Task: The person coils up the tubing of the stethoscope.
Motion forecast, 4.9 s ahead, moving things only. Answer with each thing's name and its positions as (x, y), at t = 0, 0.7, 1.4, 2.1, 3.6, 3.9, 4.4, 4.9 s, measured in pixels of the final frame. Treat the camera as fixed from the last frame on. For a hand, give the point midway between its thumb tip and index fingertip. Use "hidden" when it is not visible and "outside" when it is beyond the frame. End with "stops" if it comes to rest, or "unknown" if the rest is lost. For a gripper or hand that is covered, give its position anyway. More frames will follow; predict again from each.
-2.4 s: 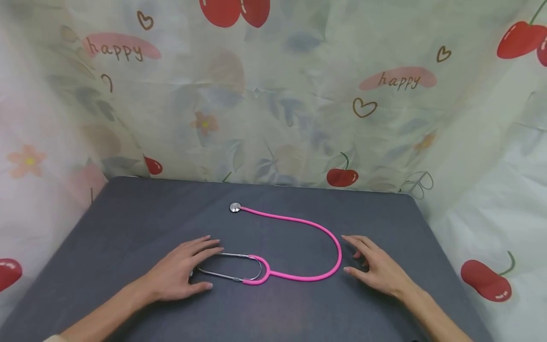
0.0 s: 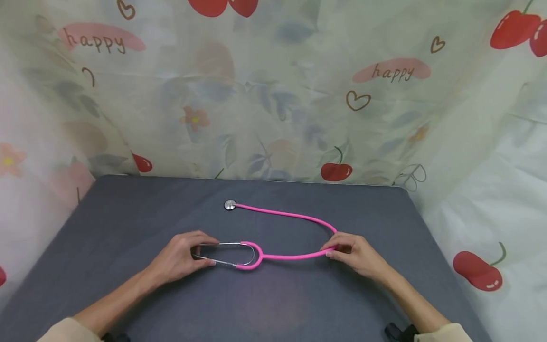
pink stethoscope: (268, 243) (267, 244) (265, 243) (267, 244) (273, 240) (271, 241) (270, 240) (264, 232)
left hand: (220, 251) (223, 251) (226, 246) (242, 242) (259, 235) (257, 237) (257, 239) (250, 234)
right hand: (322, 250) (317, 240) (308, 226) (294, 218) (269, 220) (264, 221) (262, 221) (273, 212)

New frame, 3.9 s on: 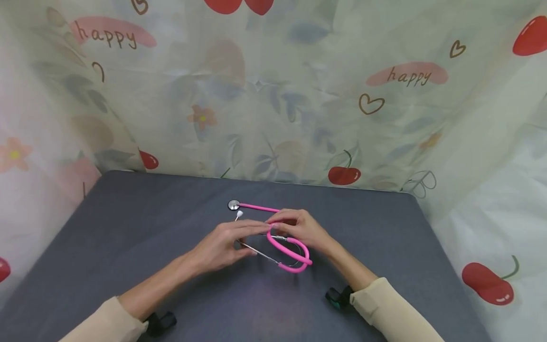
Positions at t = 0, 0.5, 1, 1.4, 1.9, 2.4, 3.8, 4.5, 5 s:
pink stethoscope: (277, 244) (276, 243) (270, 235) (261, 222) (253, 213) (251, 205) (253, 212) stops
left hand: (263, 240) (263, 242) (256, 237) (248, 225) (240, 214) (237, 206) (241, 205) (239, 207) (240, 209)
right hand: (270, 224) (268, 224) (280, 215) (284, 209) (287, 211) (286, 217) (278, 240) (275, 240) (276, 233)

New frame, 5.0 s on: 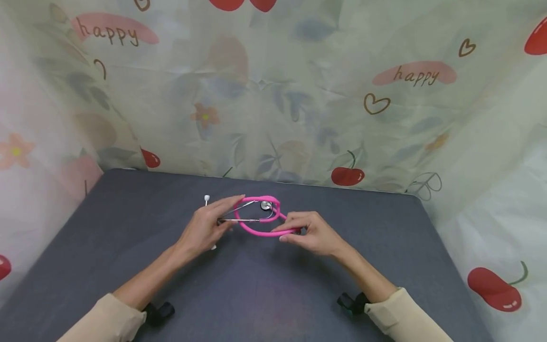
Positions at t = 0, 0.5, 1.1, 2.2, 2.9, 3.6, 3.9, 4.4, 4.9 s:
pink stethoscope: (253, 215) (254, 217) (258, 225) (266, 232) (265, 234) (259, 230) (257, 224) (254, 214) (254, 209)
left hand: (241, 210) (242, 213) (247, 223) (254, 229) (257, 235) (249, 230) (246, 225) (241, 217) (241, 212)
right hand: (278, 234) (277, 227) (275, 220) (268, 199) (265, 201) (275, 202) (283, 196) (284, 188) (284, 189)

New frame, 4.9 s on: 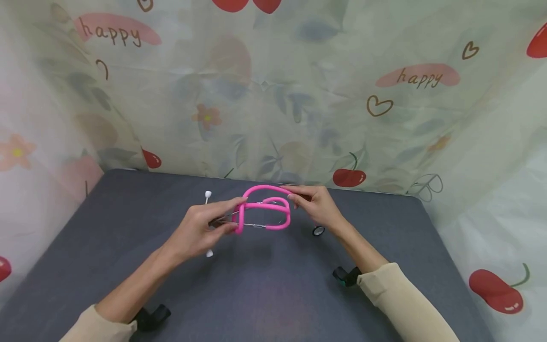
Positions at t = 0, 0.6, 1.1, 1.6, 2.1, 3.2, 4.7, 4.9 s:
left hand: (243, 214) (242, 208) (243, 204) (241, 200) (244, 204) (245, 205) (248, 212) (250, 214)
right hand: (286, 191) (285, 202) (277, 220) (271, 225) (267, 235) (274, 225) (275, 211) (270, 210)

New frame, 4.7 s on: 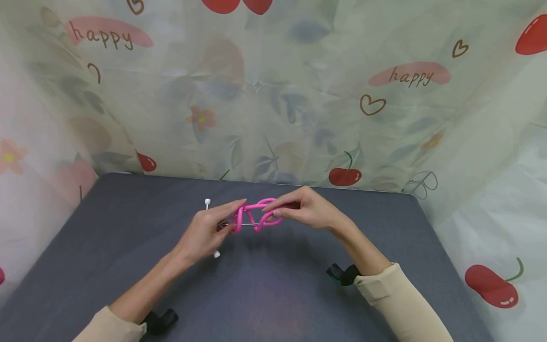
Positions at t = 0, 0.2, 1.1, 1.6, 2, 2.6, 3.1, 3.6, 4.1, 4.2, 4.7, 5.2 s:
pink stethoscope: (253, 215) (255, 219) (264, 231) (266, 234) (262, 223) (250, 205) (245, 199) (242, 195) (244, 197) (244, 197) (245, 199) (249, 205)
left hand: (244, 213) (246, 215) (254, 230) (256, 233) (251, 223) (238, 206) (235, 200) (231, 193) (235, 195) (235, 195) (236, 199) (240, 203)
right hand: (271, 212) (265, 211) (266, 206) (264, 209) (266, 210) (270, 206) (264, 215) (260, 216) (267, 216) (269, 214) (272, 216) (281, 208)

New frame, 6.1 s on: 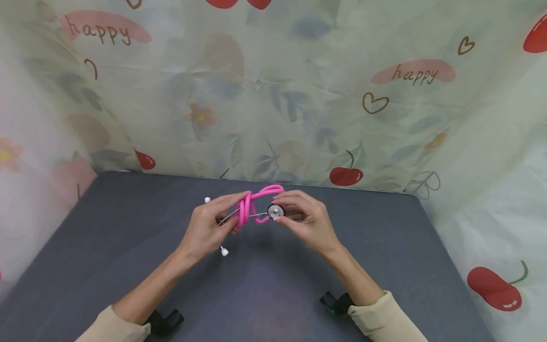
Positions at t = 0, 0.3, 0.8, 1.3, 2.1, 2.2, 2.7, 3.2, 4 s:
pink stethoscope: (253, 207) (255, 209) (256, 211) (259, 214) stops
left hand: (247, 205) (247, 208) (247, 210) (250, 213) stops
right hand: (276, 212) (276, 206) (280, 199) (279, 199) (277, 202) (276, 202) (280, 208) (286, 210) (284, 209)

